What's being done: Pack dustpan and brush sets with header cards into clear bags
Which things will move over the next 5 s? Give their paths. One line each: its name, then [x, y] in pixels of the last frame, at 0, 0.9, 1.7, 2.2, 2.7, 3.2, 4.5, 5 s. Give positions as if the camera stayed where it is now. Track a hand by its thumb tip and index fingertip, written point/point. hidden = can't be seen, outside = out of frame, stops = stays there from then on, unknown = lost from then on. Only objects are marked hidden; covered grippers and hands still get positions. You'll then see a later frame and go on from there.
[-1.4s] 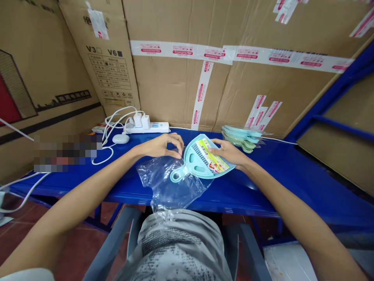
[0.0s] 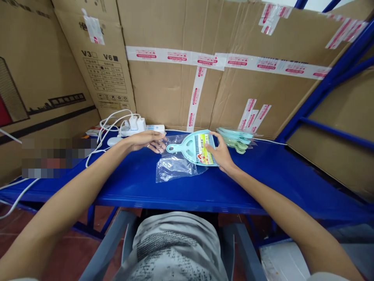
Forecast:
light blue dustpan and brush set: [194, 148] [194, 141] [195, 139] [195, 142] [194, 144] [194, 141] [233, 129] [233, 129]
clear plastic bag: [175, 162] [174, 142] [178, 139] [191, 143] [192, 145] [198, 143] hidden hidden
left hand: [167, 137]/[167, 142] [170, 132]/[173, 131] [170, 131]/[180, 131] [173, 138]/[180, 137] [172, 139]/[179, 139] [170, 136]/[178, 135] [176, 138]/[181, 142] [178, 140]/[181, 146]
right hand: [203, 144]/[208, 135] [201, 150]/[204, 132] [202, 149]/[206, 126] [214, 133]/[216, 126] [213, 138]/[214, 133] [217, 134]/[223, 126] [247, 115]/[250, 115] [244, 131]/[250, 129]

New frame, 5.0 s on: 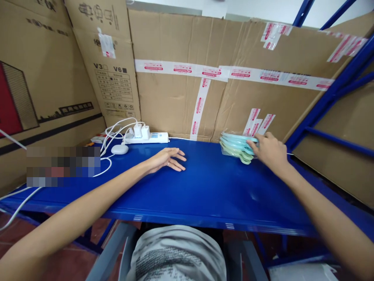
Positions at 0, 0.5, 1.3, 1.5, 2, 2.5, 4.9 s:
light blue dustpan and brush set: [237, 138] [222, 136] [197, 132] [192, 133] [191, 138] [190, 138] [196, 134]
stack of bagged blue dustpan sets: [236, 144] [221, 142] [196, 140] [191, 140] [190, 144] [190, 144] [196, 139]
stack of bagged green dustpan sets: [237, 154] [220, 154] [191, 153] [188, 152] [191, 155] [195, 148] [195, 148]
left hand: [182, 149]/[184, 155] [182, 153]/[184, 157] [182, 149]/[179, 138] [185, 149]/[182, 134] [184, 156]/[178, 143] [195, 172]/[197, 169] unknown

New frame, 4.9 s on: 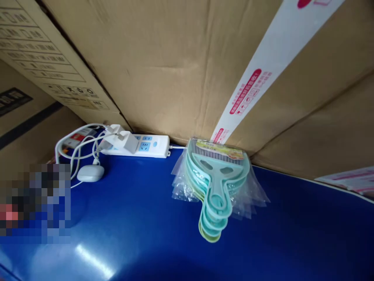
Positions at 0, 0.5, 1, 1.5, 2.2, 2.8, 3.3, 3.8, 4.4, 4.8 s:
light blue dustpan and brush set: [218, 168] [218, 168] [218, 168] [218, 168] [218, 168] [218, 168] [218, 168] [218, 168] [218, 158] [220, 157]
stack of bagged blue dustpan sets: [216, 182] [216, 182] [216, 182] [216, 182] [216, 182] [216, 182] [216, 182] [216, 182] [212, 172] [214, 169]

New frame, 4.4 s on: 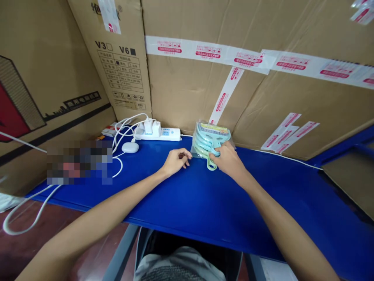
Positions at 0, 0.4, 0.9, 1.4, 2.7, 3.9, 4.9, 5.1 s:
light blue dustpan and brush set: [213, 133] [214, 132] [215, 131] [238, 124] [248, 178] [240, 182] [240, 180] [240, 179]
stack of bagged blue dustpan sets: [211, 140] [212, 139] [213, 137] [232, 134] [245, 186] [236, 192] stops
left hand: [187, 158]/[191, 158] [212, 194]/[224, 178] [207, 182]/[218, 168] [204, 172]/[204, 171] [216, 187]/[225, 191] [217, 216]/[229, 206] [215, 200]/[227, 188] [217, 198]/[227, 188]
right hand: [211, 153]/[214, 157] [209, 153]/[213, 156] [209, 150]/[212, 149] [252, 161]/[256, 169] [269, 187]/[263, 185] [259, 187]/[252, 185] stops

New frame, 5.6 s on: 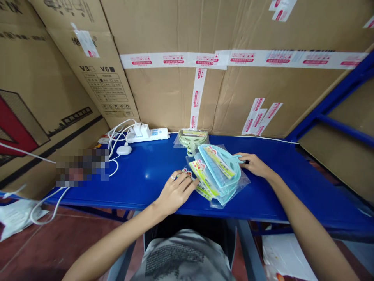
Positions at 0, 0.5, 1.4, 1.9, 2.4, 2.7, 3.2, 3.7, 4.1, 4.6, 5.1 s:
light blue dustpan and brush set: [220, 163] [220, 164] [220, 164] [220, 164] [225, 168] [233, 169] [240, 158] [265, 127] [201, 115] [187, 132] [186, 135]
stack of bagged blue dustpan sets: [220, 172] [219, 173] [219, 175] [217, 174] [224, 174] [231, 174] [239, 163] [257, 131] [199, 123] [188, 136] [186, 139]
stack of bagged green dustpan sets: [192, 140] [192, 140] [192, 140] [192, 140] [192, 140] [192, 140] [192, 140] [194, 138] [211, 149] [225, 149] [225, 149]
bunch of yellow-green header cards: [202, 180] [201, 181] [214, 168] [176, 179] [160, 172] [162, 172] [146, 174] [146, 174] [146, 174] [146, 174] [153, 175]
left hand: [192, 182]/[198, 180] [196, 180]/[198, 181] [207, 177]/[205, 177] [167, 173]/[176, 169] [153, 183]/[163, 160] [158, 179]/[167, 160] [163, 176]/[167, 156] [197, 155]/[199, 152] [224, 169]/[228, 166] [192, 191]/[197, 184] [144, 180]/[151, 167]
right hand: [235, 166]/[231, 165] [235, 166]/[231, 165] [235, 166]/[233, 167] [236, 165]/[233, 166] [251, 179]/[249, 179] [260, 184]/[259, 184] [254, 183]/[262, 186] [269, 154]/[264, 158] [209, 136]/[212, 147] [185, 148]/[189, 151] [185, 146]/[190, 149]

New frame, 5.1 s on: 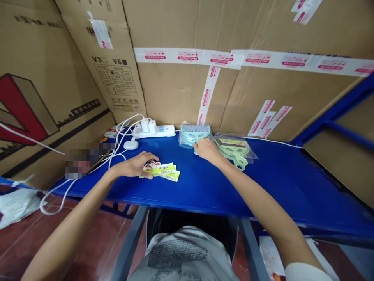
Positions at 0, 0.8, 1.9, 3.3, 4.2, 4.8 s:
bunch of yellow-green header cards: [162, 171] [204, 164] [200, 170] [195, 164] [198, 162] [199, 158]
left hand: [153, 176]/[158, 163] [195, 158]/[195, 159] [186, 172]/[192, 162] [190, 159]/[195, 162] [195, 169]/[194, 168] [194, 162]/[195, 162]
right hand: [194, 143]/[198, 147] [211, 174]/[211, 147] [213, 172]/[206, 168] [204, 168]/[203, 170] [205, 166]/[201, 168] [206, 164]/[204, 163]

